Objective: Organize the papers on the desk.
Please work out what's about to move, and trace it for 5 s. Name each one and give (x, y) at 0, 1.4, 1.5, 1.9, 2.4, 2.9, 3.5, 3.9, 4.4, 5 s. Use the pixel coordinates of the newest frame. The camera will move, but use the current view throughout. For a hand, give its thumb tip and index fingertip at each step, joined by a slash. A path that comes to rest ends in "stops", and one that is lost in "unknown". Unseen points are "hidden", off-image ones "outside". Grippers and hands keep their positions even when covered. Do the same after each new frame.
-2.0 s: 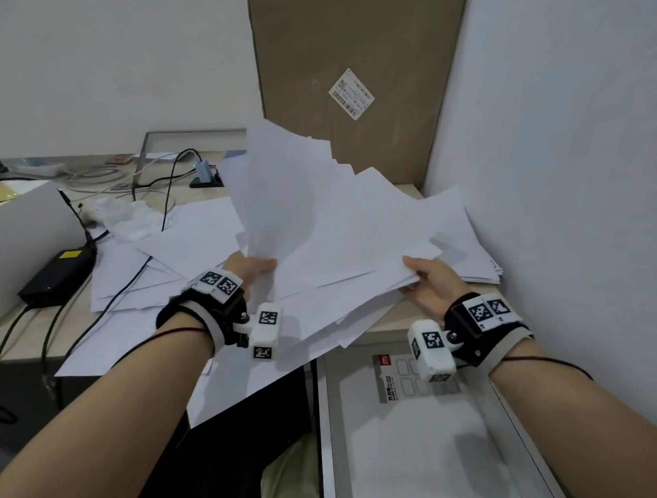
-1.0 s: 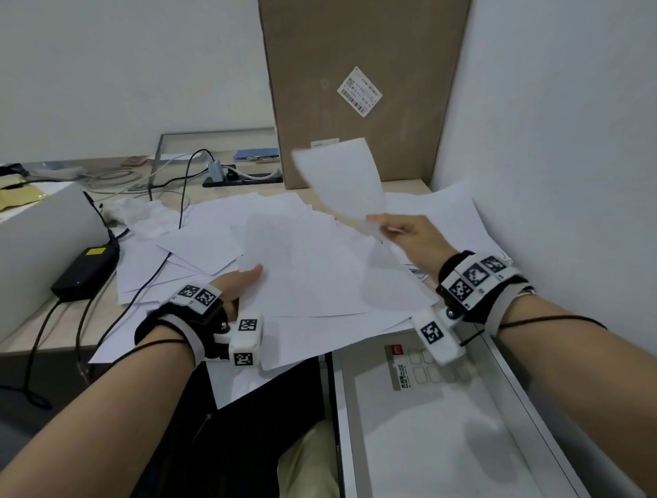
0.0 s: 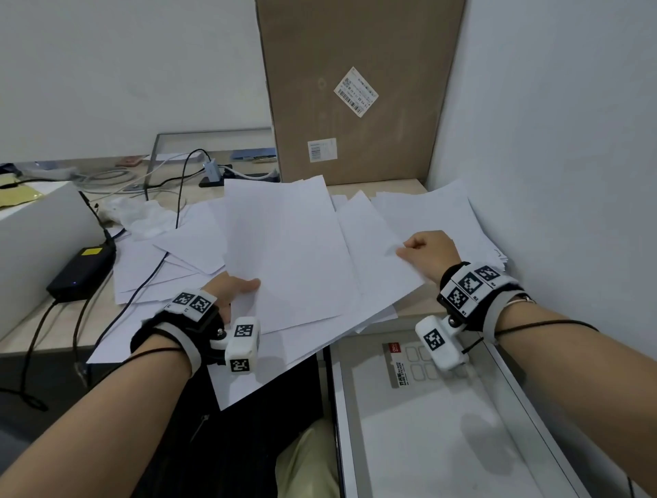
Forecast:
sheaf of white paper: (303, 257) (296, 251) (293, 238) (292, 175) (301, 171) (299, 194) (289, 199) (293, 200) (369, 192) (435, 229)
left hand: (260, 286)/(253, 283) (258, 281)/(249, 269) (254, 277)/(249, 263) (259, 235)/(253, 218) (270, 212)/(262, 206) (270, 197)/(264, 186) (259, 199)/(255, 184) (274, 227)/(259, 226) (334, 218)/(336, 218) (390, 255)/(386, 249)
right hand: (399, 249)/(404, 255) (380, 259)/(382, 250) (378, 249)/(386, 243) (375, 212)/(366, 207) (349, 202)/(350, 197) (337, 201)/(342, 187) (328, 205)/(332, 194) (323, 240)/(341, 220) (441, 242)/(434, 248) (495, 261)/(480, 251)

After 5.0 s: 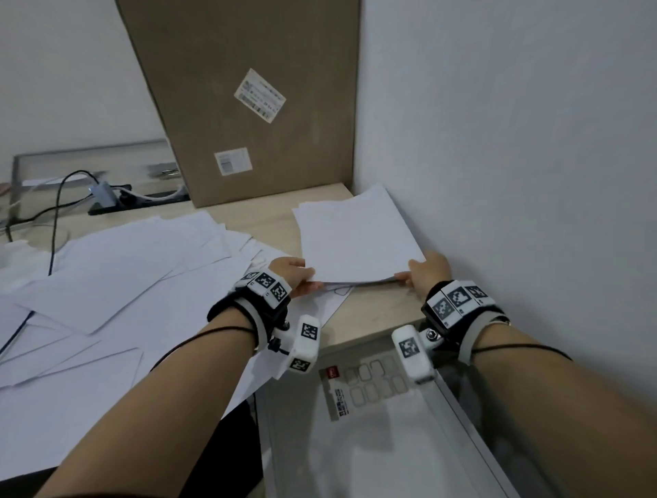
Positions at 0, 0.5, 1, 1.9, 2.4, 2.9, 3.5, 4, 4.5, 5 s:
sheaf of white paper: hidden (172, 276) (172, 276) (172, 276) (188, 265) (206, 264) (217, 263) (216, 267) (211, 271) (217, 272)
loose white paper sheets: (139, 298) (139, 298) (120, 355) (109, 339) (135, 305) (119, 329) stops
left hand: (312, 274)/(310, 267) (188, 296)/(184, 287) (120, 343)/(83, 342) (158, 329)/(149, 320) (156, 285)/(132, 279) (180, 302)/(176, 304) (165, 276)/(131, 272) (134, 276)/(102, 280) (141, 290)/(122, 289) (141, 308)/(131, 308)
right hand: (418, 267)/(403, 258) (300, 305)/(294, 293) (249, 367)/(259, 326) (241, 327)/(251, 312) (253, 294)/(266, 275) (263, 282)/(272, 285) (257, 271)/(254, 269) (265, 278)/(261, 271) (260, 277)/(256, 276) (248, 302)/(251, 286)

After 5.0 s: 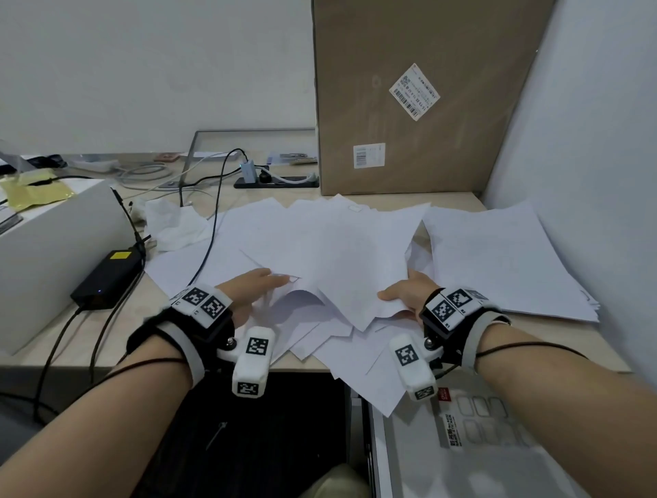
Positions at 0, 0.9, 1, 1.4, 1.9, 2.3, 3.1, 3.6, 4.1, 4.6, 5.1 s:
sheaf of white paper: (344, 262) (363, 283) (355, 282) (347, 276) (349, 166) (349, 136) (338, 155) (341, 182) (340, 203) (342, 236) (340, 260)
left hand: (285, 280)/(271, 278) (281, 268)/(262, 279) (286, 273)/(272, 282) (287, 292)/(269, 288) (282, 212)/(278, 193) (281, 181)/(273, 179) (281, 170)/(273, 154) (288, 196)/(276, 194) (282, 215)/(277, 209) (284, 231)/(277, 228) (292, 253)/(281, 250)
right hand: (378, 298)/(380, 284) (425, 292)/(424, 297) (416, 275)/(411, 288) (422, 296)/(414, 282) (407, 239)/(405, 221) (411, 199)/(413, 185) (405, 168)/(417, 158) (406, 193)/(415, 187) (418, 183)/(426, 182) (431, 186)/(428, 191) (446, 188)/(448, 194)

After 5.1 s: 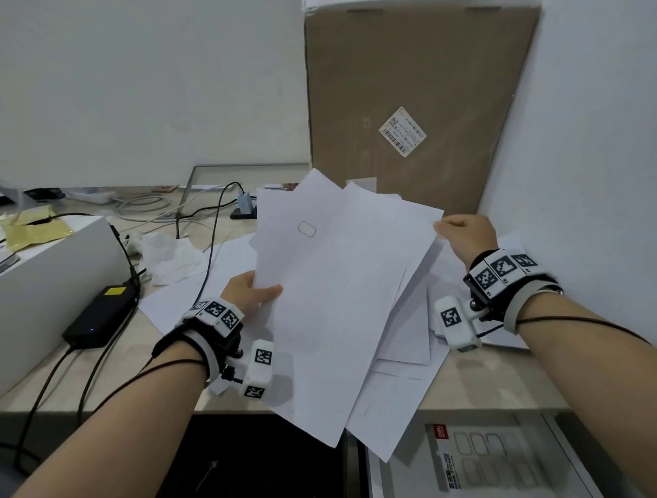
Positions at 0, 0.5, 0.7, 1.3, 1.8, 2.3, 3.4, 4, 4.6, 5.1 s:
sheaf of white paper: (334, 298) (319, 317) (323, 328) (332, 327) (315, 295) (323, 309) (322, 312) (314, 297) (318, 293) (325, 296)
left hand: (287, 290)/(276, 285) (272, 307)/(264, 310) (268, 314)/(269, 313) (297, 344)/(306, 334) (257, 335)/(262, 305) (259, 345)/(265, 310) (281, 342)/(280, 323) (255, 338)/(259, 314) (262, 337)/(264, 313) (264, 341)/(270, 317)
right hand: (436, 224)/(438, 230) (479, 180)/(471, 185) (455, 176)/(454, 178) (407, 339)/(396, 348) (435, 285)/(435, 280) (426, 262)/(436, 269) (350, 330)/(347, 333) (411, 292)/(432, 301) (422, 272)/(435, 288) (419, 276)/(440, 288)

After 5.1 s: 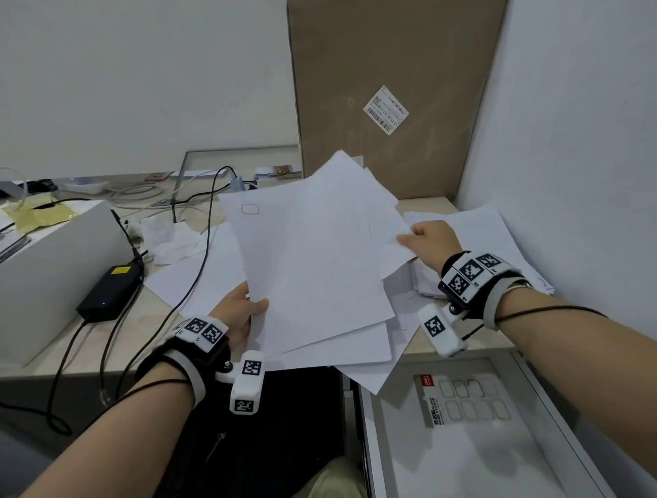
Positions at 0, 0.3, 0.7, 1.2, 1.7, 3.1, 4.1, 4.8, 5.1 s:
sheaf of white paper: (318, 262) (322, 258) (321, 253) (321, 240) (319, 273) (323, 287) (321, 264) (323, 299) (325, 290)
left hand: (264, 306)/(269, 285) (277, 302)/(281, 296) (283, 306)/(280, 297) (277, 294)/(279, 284) (262, 310)/(257, 301) (274, 322)/(280, 301) (273, 319)/(278, 299) (251, 283)/(278, 300) (280, 325)/(278, 309)
right hand: (402, 239)/(420, 248) (400, 231)/(418, 243) (407, 219)/(428, 232) (415, 221)/(433, 230) (402, 247)/(403, 248) (336, 300)/(347, 312) (408, 238)/(417, 242) (378, 279)/(361, 270) (376, 299)/(375, 292)

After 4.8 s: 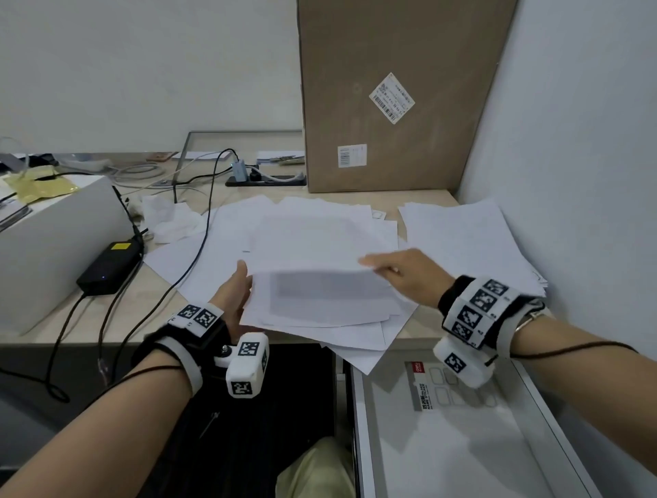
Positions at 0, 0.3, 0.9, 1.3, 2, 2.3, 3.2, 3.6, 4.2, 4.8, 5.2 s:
sheaf of white paper: (320, 282) (322, 274) (314, 260) (321, 282) (332, 281) (330, 218) (335, 200) (333, 202) (489, 232) (476, 244) (476, 244)
loose white paper sheets: (226, 252) (226, 252) (226, 252) (226, 252) (226, 252) (226, 252) (226, 252) (226, 252) (226, 252) (226, 252) (325, 266)
left hand: (250, 264)/(275, 282) (277, 306)/(276, 291) (265, 301)/(275, 277) (276, 312)/(279, 294) (284, 309)/(287, 298) (281, 272)/(283, 249) (311, 217)/(303, 206) (311, 235)/(305, 230) (428, 273)/(424, 255) (370, 254)/(366, 247) (261, 275)/(246, 275)
right hand: (375, 264)/(359, 255) (373, 284)/(371, 278) (413, 248)/(419, 249) (451, 208)/(444, 223) (372, 304)/(368, 295) (384, 243)/(384, 243) (372, 220)/(373, 209) (408, 269)/(403, 267) (562, 275)/(544, 276) (465, 288)/(459, 276) (366, 346)/(371, 314)

